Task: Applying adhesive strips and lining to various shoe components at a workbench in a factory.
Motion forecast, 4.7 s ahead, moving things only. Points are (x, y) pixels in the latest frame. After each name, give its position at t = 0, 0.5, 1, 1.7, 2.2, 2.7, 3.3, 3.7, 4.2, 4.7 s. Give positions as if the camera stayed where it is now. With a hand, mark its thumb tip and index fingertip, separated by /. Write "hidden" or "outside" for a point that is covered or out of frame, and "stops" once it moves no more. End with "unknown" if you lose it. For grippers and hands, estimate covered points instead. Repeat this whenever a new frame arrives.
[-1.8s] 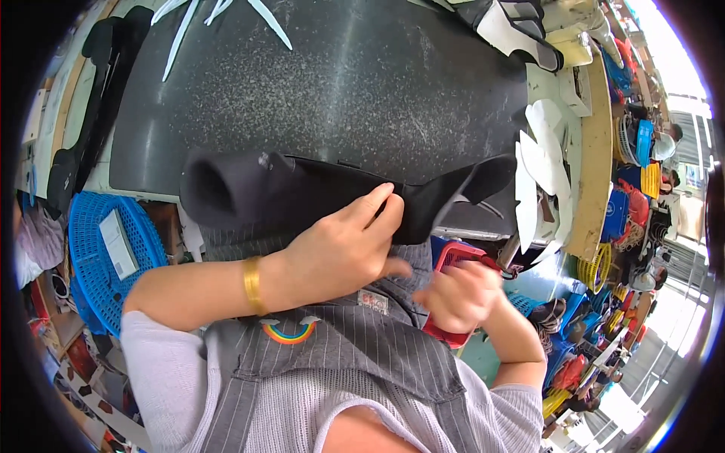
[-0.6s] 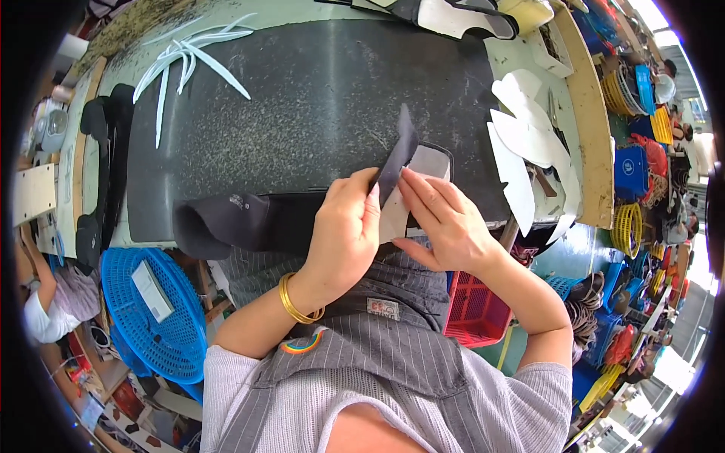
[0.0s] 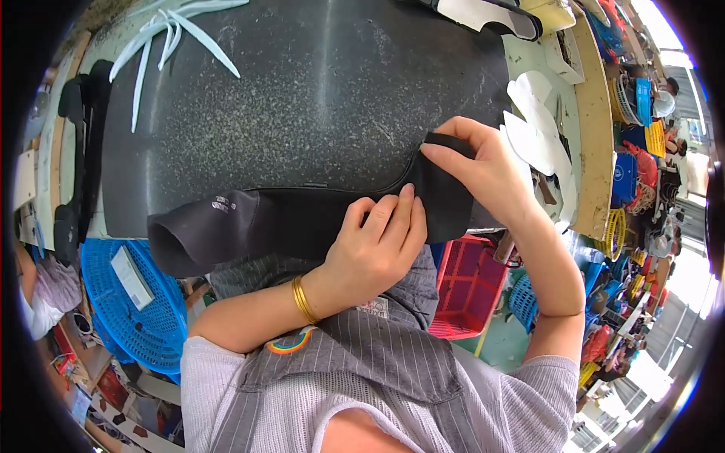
black shoe upper with lining: (315, 221) (323, 220) (322, 221) (320, 216) (320, 224) (309, 213) (324, 196) (312, 193) (324, 198) (337, 205)
left hand: (403, 232)/(415, 200) (408, 232)/(419, 197) (405, 226)/(413, 185) (410, 229)/(418, 182) (414, 238)/(431, 179) (363, 253)/(377, 229) (257, 267)/(261, 253) (275, 233)/(262, 199) (236, 228)/(239, 215) (223, 135)/(224, 150)
right hand: (428, 152)/(430, 152) (425, 169)/(430, 156) (424, 158)/(426, 150) (422, 159)/(427, 149) (428, 148)/(437, 140) (419, 252)/(411, 190) (289, 273)/(283, 211) (318, 184)/(327, 179) (294, 250)/(277, 216) (265, 243)/(241, 181)

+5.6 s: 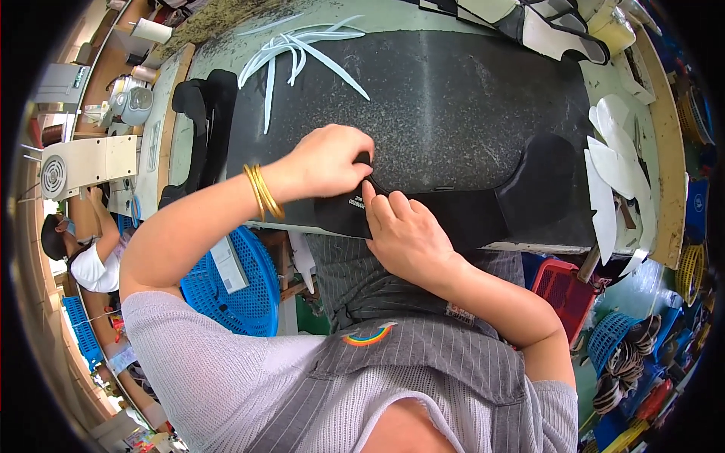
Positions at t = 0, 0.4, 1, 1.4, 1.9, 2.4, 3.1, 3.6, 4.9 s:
left hand: (369, 174)/(362, 161) (363, 174)/(359, 165) (360, 168)/(361, 160) (360, 179)/(360, 170) (360, 174)/(363, 164) (352, 174)/(345, 147) (358, 151)/(349, 132) (360, 161)/(354, 143) (391, 249)/(388, 199)
right hand: (377, 238)/(368, 185) (382, 236)/(376, 196) (381, 237)/(369, 187) (383, 237)/(369, 189) (381, 235)/(369, 188) (383, 245)/(370, 186) (390, 229)/(366, 167) (395, 221)/(377, 173) (419, 258)/(404, 239)

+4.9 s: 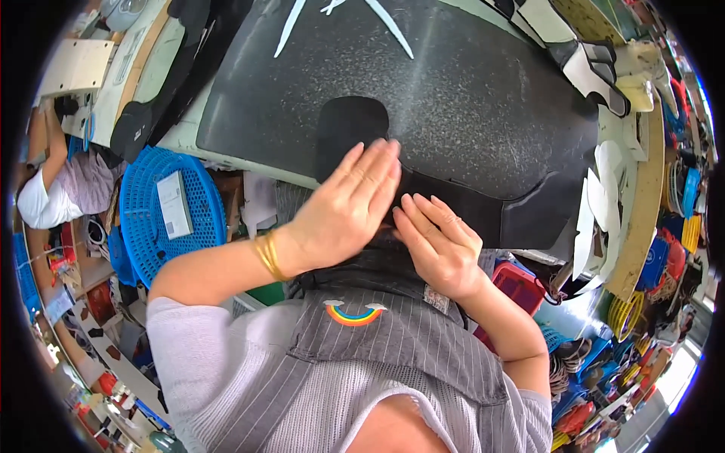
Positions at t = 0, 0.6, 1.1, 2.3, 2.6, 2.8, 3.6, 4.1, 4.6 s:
black shoe upper with lining: (444, 202) (447, 213) (452, 202) (288, 146) (322, 150) (346, 146) (466, 195) (420, 211) (411, 226)
left hand: (382, 219)/(398, 165) (404, 230)/(437, 213) (416, 229)/(437, 216) (264, 158)/(297, 123) (286, 162)/(320, 132) (304, 168)/(334, 137) (445, 144)/(456, 178) (376, 169)/(385, 202) (377, 193)/(376, 228)
right hand: (412, 235)/(405, 211) (475, 259)/(488, 218) (360, 196)/(368, 123) (446, 252)/(441, 236) (456, 254)/(456, 246) (464, 242)/(462, 239) (455, 236)/(457, 211) (415, 230)/(443, 226) (467, 193)/(463, 199)

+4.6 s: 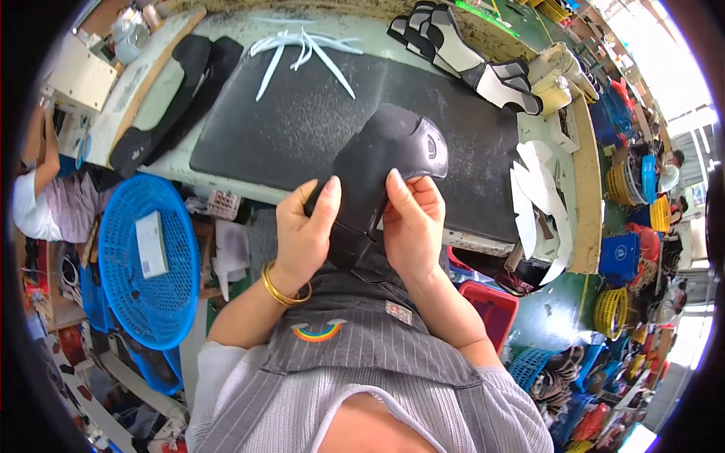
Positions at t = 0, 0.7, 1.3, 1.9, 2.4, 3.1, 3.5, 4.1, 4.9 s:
black shoe upper with lining: (360, 198) (332, 205) (330, 212) (180, 81) (175, 102) stops
black shoe upper with cream and grey inner panels: (473, 72) (473, 72) (473, 72) (473, 72) (465, 70) (385, 169) (379, 192) stops
white notched adhesive reinforcement piece: (532, 188) (532, 188) (532, 188) (532, 188) (532, 188) (532, 188) (517, 179) (529, 194) (545, 190)
white backing paper: hidden hidden hidden hidden hidden (541, 182) (523, 178) (536, 199) (595, 196)
left hand: (335, 179)/(335, 209) (305, 188)/(312, 210) (308, 184)/(314, 206) (186, 102)/(174, 102) (416, 82)/(440, 53) (402, 179)/(416, 136) (503, 172)/(517, 156) (508, 177)/(516, 175) (510, 192)/(511, 190)
right hand: (398, 170)/(396, 175) (401, 169)/(368, 186) (341, 219)/(351, 203) (407, 144)/(393, 159) (463, 87)/(473, 68) (490, 217)/(504, 203) (510, 196)/(515, 191) (541, 188)/(537, 187) (613, 208)/(611, 204)

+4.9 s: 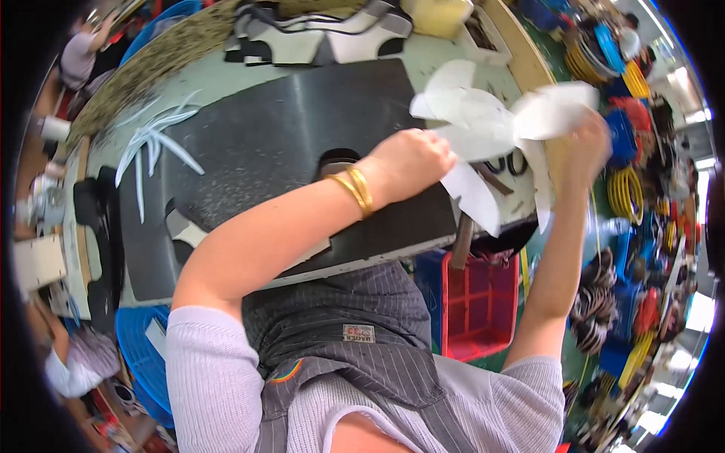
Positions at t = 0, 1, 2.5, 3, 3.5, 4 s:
black shoe upper with cream and grey inner panels: (278, 249) (278, 249) (257, 241) (264, 232) (269, 245) (277, 256)
white notched adhesive reinforcement piece: (476, 138) (253, 251) (249, 233) (250, 227) (254, 239) (270, 266)
left hand: (428, 164)/(429, 161) (217, 260)/(212, 242) (244, 265)/(239, 223) (232, 240)/(233, 219) (233, 258)/(237, 239) (254, 296)/(259, 277)
right hand: (583, 118)/(577, 112) (288, 225)/(280, 211) (277, 254)/(272, 224) (278, 231)/(260, 215) (284, 248)/(261, 226) (309, 273)/(283, 256)

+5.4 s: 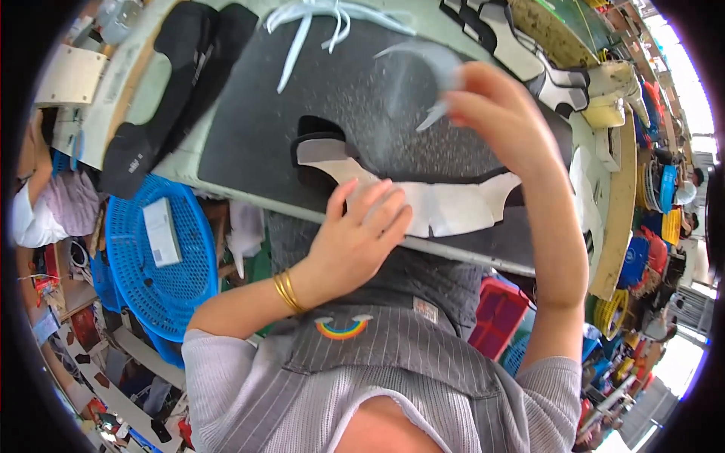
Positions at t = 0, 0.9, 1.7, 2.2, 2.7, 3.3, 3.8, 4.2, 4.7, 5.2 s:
black shoe upper with cream and grey inner panels: (425, 206) (391, 218) (412, 227) (419, 225) (424, 222) (418, 231) (418, 221) (483, 217) (441, 228) (427, 245)
white notched adhesive reinforcement piece: (431, 210) (383, 215) (415, 230) (432, 233) (415, 227) (409, 236) (423, 229) (493, 229) (448, 258) hidden
light blue foam strip: (439, 74) (422, 226) (432, 200) (435, 200) (444, 200) (431, 204) (434, 200) (493, 198) hidden hidden
left hand: (394, 243)/(410, 211) (375, 232)/(373, 199) (402, 264)/(393, 200) (439, 285)/(434, 219) (475, 283)/(472, 218) (460, 273)/(473, 214) (453, 264)/(469, 225) (445, 250)/(471, 247) (427, 250)/(455, 236) (400, 231)/(412, 216)
right hand: (460, 98)/(452, 85) (395, 211)/(405, 206) (440, 217)/(447, 210) (473, 224)/(480, 214) (490, 217)/(498, 209) (500, 202)/(506, 195) (499, 188)/(525, 178) (511, 227)/(480, 247) (451, 234)/(449, 222) (446, 260)/(446, 230)

